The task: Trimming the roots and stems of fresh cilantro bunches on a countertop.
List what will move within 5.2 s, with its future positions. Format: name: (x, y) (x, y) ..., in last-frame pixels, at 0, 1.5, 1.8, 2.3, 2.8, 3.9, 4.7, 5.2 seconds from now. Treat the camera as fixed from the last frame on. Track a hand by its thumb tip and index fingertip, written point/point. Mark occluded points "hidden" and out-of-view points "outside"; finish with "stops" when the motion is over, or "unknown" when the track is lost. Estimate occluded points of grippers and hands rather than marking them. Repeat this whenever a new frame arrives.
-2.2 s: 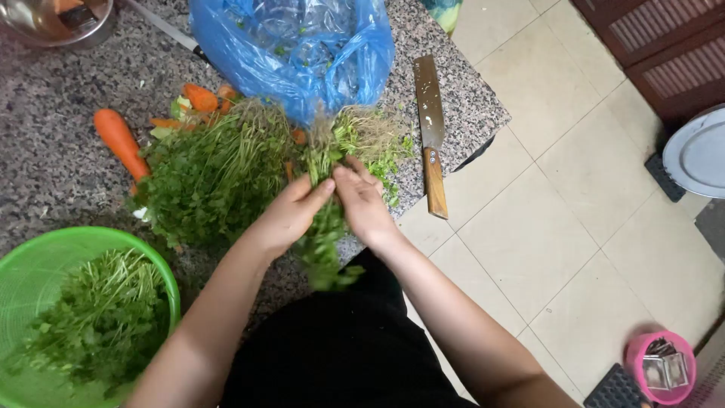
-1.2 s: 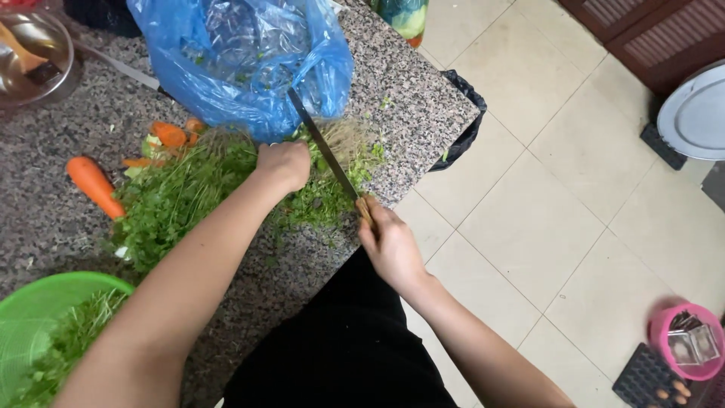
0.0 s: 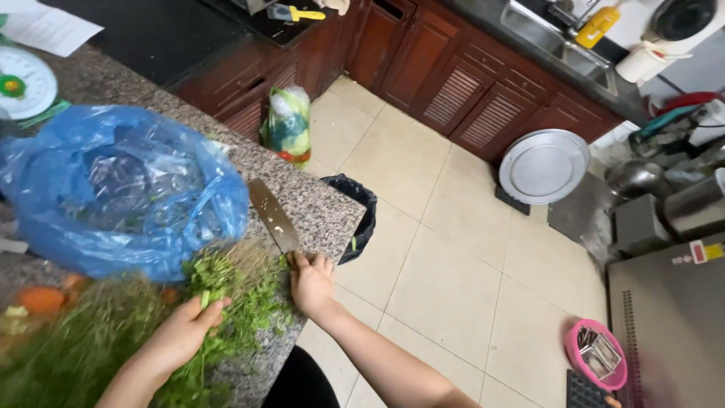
wooden-handled kitchen knife: (285, 238) (245, 229) (245, 229) (245, 229) (245, 229) (245, 229) (245, 229) (293, 237)
cilantro bunch: (204, 312) (215, 311) (213, 307) (216, 309) (197, 325) outside outside hidden
cilantro bunch: hidden hidden hidden hidden hidden hidden (98, 357) (123, 387)
left hand: (216, 304)/(227, 304) (226, 314)/(217, 328) (226, 311)/(225, 322) (222, 317)/(220, 332) (195, 332)/(198, 340) outside (94, 358)/(87, 361) (99, 343)/(139, 329)
right hand: (293, 272)/(299, 246) (255, 224)/(249, 232) (238, 251)/(234, 262) (256, 251)/(261, 255) (258, 250)/(260, 254) (236, 306)/(241, 306) (288, 280)/(291, 281) (309, 253)/(321, 241)

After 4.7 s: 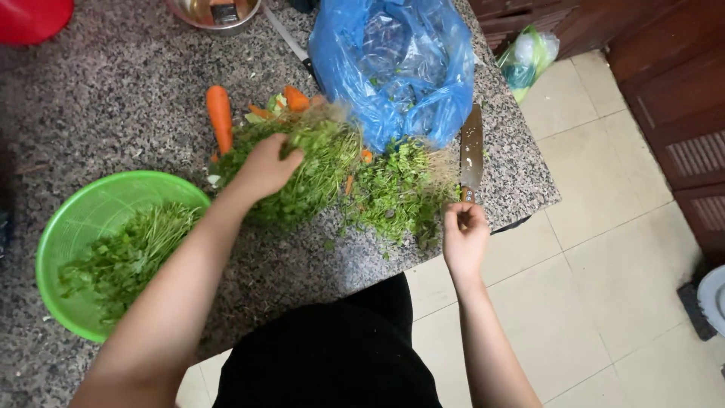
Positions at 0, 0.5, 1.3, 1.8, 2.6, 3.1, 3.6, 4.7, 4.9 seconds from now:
wooden-handled kitchen knife: (470, 179) (482, 179) (508, 185) (462, 203) (515, 184) (521, 126) stops
cilantro bunch: (300, 153) (322, 189) (387, 185) (388, 158) (397, 181) (389, 198) (384, 204) (362, 193) (359, 196)
left hand: (300, 152)/(292, 150) (333, 147)/(352, 157) (413, 175)/(402, 173) (396, 158)/(399, 157) (412, 176)/(410, 176) (409, 193)/(408, 154) (386, 214)/(374, 206) (376, 189)/(367, 201) (376, 191)/(366, 203)
right hand: (451, 209)/(452, 211) (474, 201)/(492, 200) (483, 222)/(501, 208) (451, 239)/(461, 224) (486, 212)/(509, 196) (436, 175)/(429, 165) (411, 168)/(414, 176) (452, 157)/(441, 166) (486, 145)/(479, 157)

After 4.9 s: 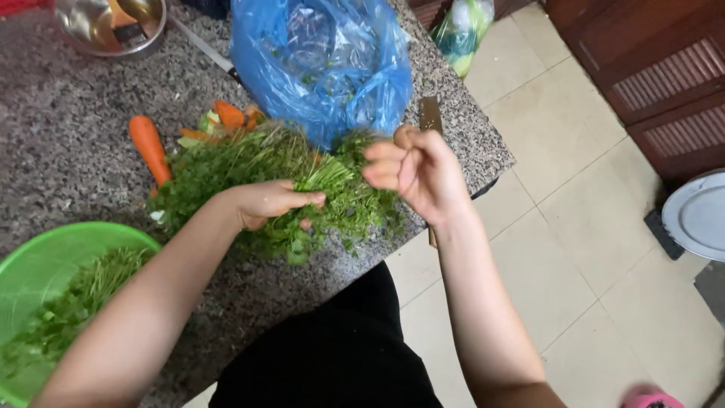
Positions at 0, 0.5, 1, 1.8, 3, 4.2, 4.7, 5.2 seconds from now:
cilantro bunch: (308, 204) (311, 201) (314, 200) (313, 196) (240, 186) (177, 202) (32, 329) (72, 313)
left hand: (322, 196)/(318, 209) (324, 192)/(324, 209) (326, 195)/(323, 212) (326, 195)/(323, 211) (256, 190)/(260, 186) (204, 209)/(209, 205) (95, 306)/(55, 296) (129, 322)/(60, 281)
right hand: (413, 133)/(407, 146) (428, 121)/(428, 139) (427, 125)/(425, 140) (413, 127)/(408, 139) (370, 164)/(362, 172) (354, 165)/(365, 176) (307, 192)/(312, 174) (326, 209)/(327, 193)

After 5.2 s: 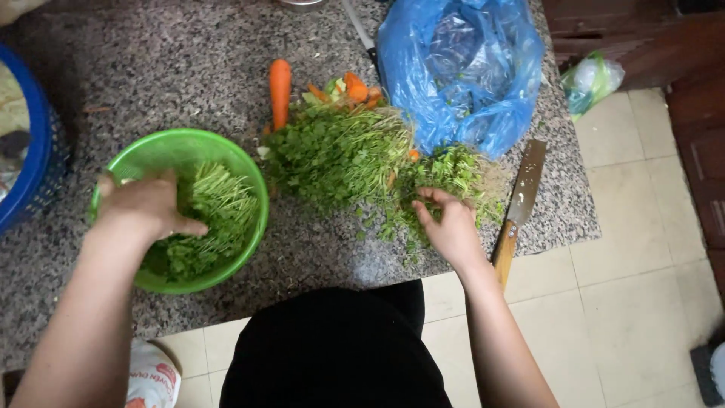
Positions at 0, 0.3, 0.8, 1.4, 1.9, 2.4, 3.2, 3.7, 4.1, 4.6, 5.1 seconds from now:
cilantro bunch: (181, 204) (166, 191) stops
cilantro bunch with roots: hidden hidden (318, 136) (315, 141) (309, 129) (369, 147) (363, 144) (353, 145) (373, 150) (360, 150) (359, 141)
small cilantro sprig: hidden hidden hidden hidden hidden hidden (423, 184) (467, 200) (447, 206) (439, 209) (431, 192)
left hand: (213, 231)/(173, 173) (313, 141)/(305, 140) (332, 113)/(316, 101) (317, 125)/(309, 121) (308, 91)/(301, 98) (361, 127)/(377, 131) (346, 126)/(356, 123) (341, 117)/(357, 122) (361, 136)/(372, 142) (363, 175)/(353, 157) (421, 202)/(418, 187)
right hand: (415, 205)/(420, 191) (416, 212)/(422, 197) (419, 220)/(424, 207) (412, 218)/(418, 205) (405, 211)/(408, 197) (421, 156)/(400, 156) (466, 163)/(449, 156) (502, 180)/(486, 177) (473, 177)/(458, 176) (471, 179)/(457, 177) (461, 178)/(446, 177)

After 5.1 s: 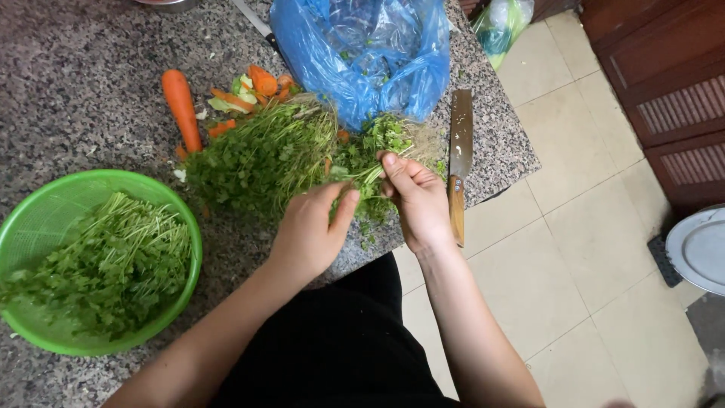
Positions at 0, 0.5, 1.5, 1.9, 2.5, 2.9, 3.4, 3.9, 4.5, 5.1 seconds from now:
small cilantro sprig: (365, 181) (359, 179) (350, 181) (342, 196) (329, 199) (330, 204) (313, 203) (322, 201) (100, 225) hidden
left hand: (356, 195)/(350, 180) (357, 191)/(365, 192) (341, 183)/(347, 191) (350, 195)/(362, 196) (318, 167)/(348, 180) (324, 177)/(349, 178) (308, 178)/(323, 174) (317, 177)/(341, 177) (110, 229)/(86, 215) (295, 185)/(284, 176)
right hand: (391, 159)/(377, 161) (384, 171)/(377, 165) (426, 152)/(412, 153) (452, 137)/(441, 135) (415, 158)/(422, 147) (358, 175)/(359, 161) (402, 150)/(397, 150) (350, 174)/(345, 170) (393, 154)/(381, 150) (343, 181)/(337, 175)

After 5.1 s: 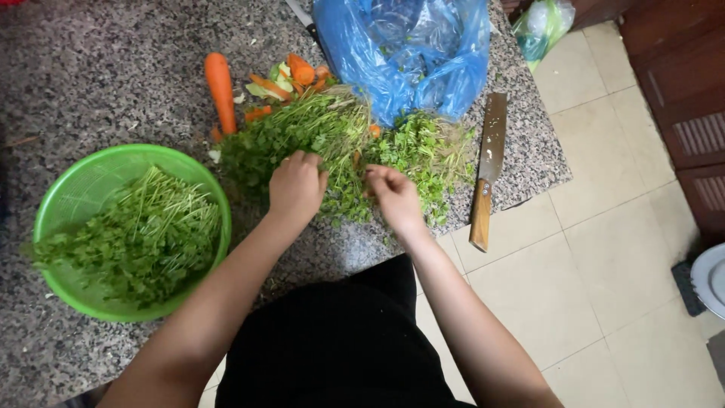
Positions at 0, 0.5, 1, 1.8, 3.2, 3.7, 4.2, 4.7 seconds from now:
small bunch of cilantro stalks: (334, 176) (327, 172) (327, 177) (325, 178) (297, 183) (301, 182) (298, 171) (324, 162)
left hand: (324, 175)/(314, 164) (316, 181)/(311, 167) (319, 174)/(315, 172) (315, 175)/(320, 181) (295, 183)/(303, 178) (297, 177)/(305, 171) (295, 167)/(303, 164) (315, 153)/(318, 154)
right hand: (373, 176)/(366, 169) (339, 159)/(347, 169) (337, 174)/(334, 178) (336, 174)/(333, 174) (340, 161)/(342, 166) (354, 147)/(353, 149) (338, 149)/(343, 161) (336, 155)/(329, 164)

